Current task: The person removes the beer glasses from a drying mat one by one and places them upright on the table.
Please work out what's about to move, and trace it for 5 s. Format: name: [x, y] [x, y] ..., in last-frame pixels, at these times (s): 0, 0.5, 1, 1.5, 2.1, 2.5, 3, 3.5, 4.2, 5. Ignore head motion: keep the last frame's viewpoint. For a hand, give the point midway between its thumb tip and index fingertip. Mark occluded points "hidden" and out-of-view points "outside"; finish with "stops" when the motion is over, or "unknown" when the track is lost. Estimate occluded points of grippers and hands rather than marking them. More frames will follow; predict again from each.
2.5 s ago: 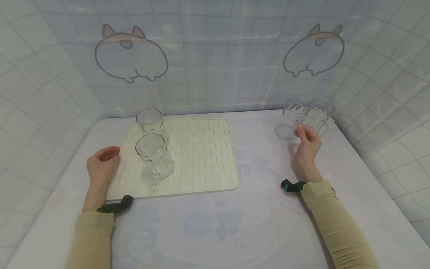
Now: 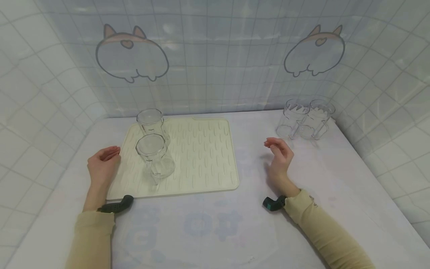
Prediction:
right hand: [267, 143] [248, 151] [228, 159] [206, 168] [184, 173] [171, 176] [157, 178] [147, 179] stops

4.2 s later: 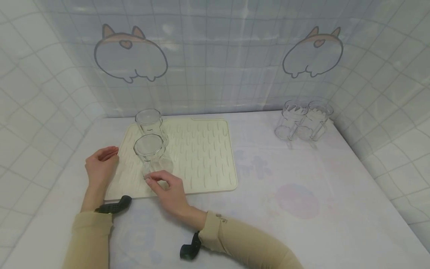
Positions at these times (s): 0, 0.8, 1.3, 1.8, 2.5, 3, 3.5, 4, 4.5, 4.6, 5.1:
clear glass beer mug: [154, 156] [158, 158] [159, 157] [157, 157] [162, 156] [172, 153] [179, 152] [188, 150] [195, 148] [198, 147] [208, 145]
right hand: [139, 181] [142, 180] [143, 175] [141, 176] [146, 175] [157, 171] [165, 169] [175, 166] [183, 164] [186, 164] [197, 161]

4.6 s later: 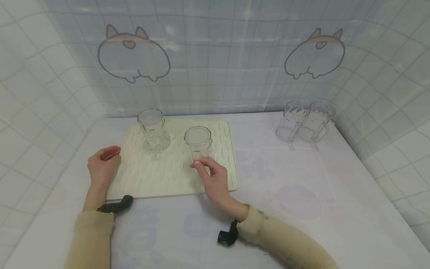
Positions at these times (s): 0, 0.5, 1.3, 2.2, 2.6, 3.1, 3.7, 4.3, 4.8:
clear glass beer mug: [200, 147] [210, 145] [214, 141] [217, 141] [217, 141] [218, 139] [218, 138] [217, 139] [214, 144]
left hand: [109, 150] [108, 151] [109, 151] [108, 151] [107, 146] [125, 138] [154, 142] [175, 142] [186, 143]
right hand: [188, 164] [199, 161] [206, 159] [208, 159] [208, 159] [208, 157] [209, 156] [207, 159] [205, 164]

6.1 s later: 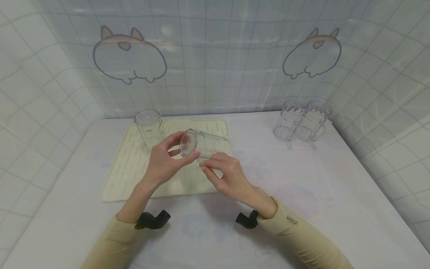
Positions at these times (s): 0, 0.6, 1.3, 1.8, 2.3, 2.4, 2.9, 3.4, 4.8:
clear glass beer mug: [205, 146] [204, 146] [200, 140] [196, 136] [192, 132] [191, 131] [189, 129] [189, 128] [196, 126]
left hand: [185, 144] [184, 144] [178, 140] [171, 137] [165, 133] [164, 132] [161, 130] [161, 130] [173, 137]
right hand: [195, 170] [194, 171] [197, 166] [203, 158] [209, 149] [208, 148] [206, 147] [204, 150] [212, 141]

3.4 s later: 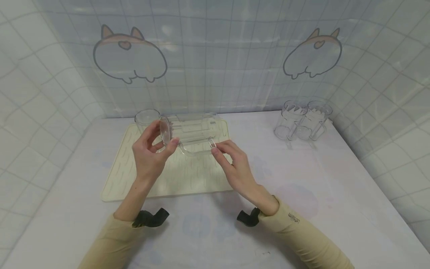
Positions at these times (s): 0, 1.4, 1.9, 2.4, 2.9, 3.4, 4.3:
clear glass beer mug: [191, 129] [198, 127] [201, 128] [202, 129] [203, 130] [204, 131] [202, 136]
left hand: [163, 131] [175, 138] [178, 140] [179, 141] [182, 143] [183, 145] [187, 151]
right hand: [206, 151] [215, 143] [218, 142] [219, 141] [219, 141] [218, 142] [212, 146]

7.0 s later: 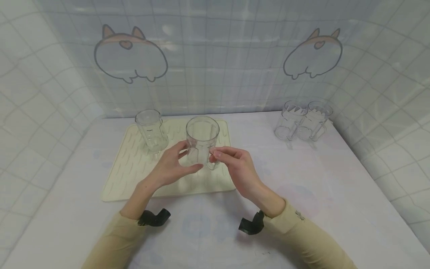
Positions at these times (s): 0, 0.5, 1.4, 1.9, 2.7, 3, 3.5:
clear glass beer mug: [202, 143] [209, 144] [241, 139] [260, 141] [284, 142] [287, 143] [297, 141]
left hand: [191, 157] [182, 153] [141, 150] [124, 156] [110, 162] stops
right hand: [206, 153] [213, 153] [245, 150] [264, 151] [289, 152] [293, 152] [304, 151]

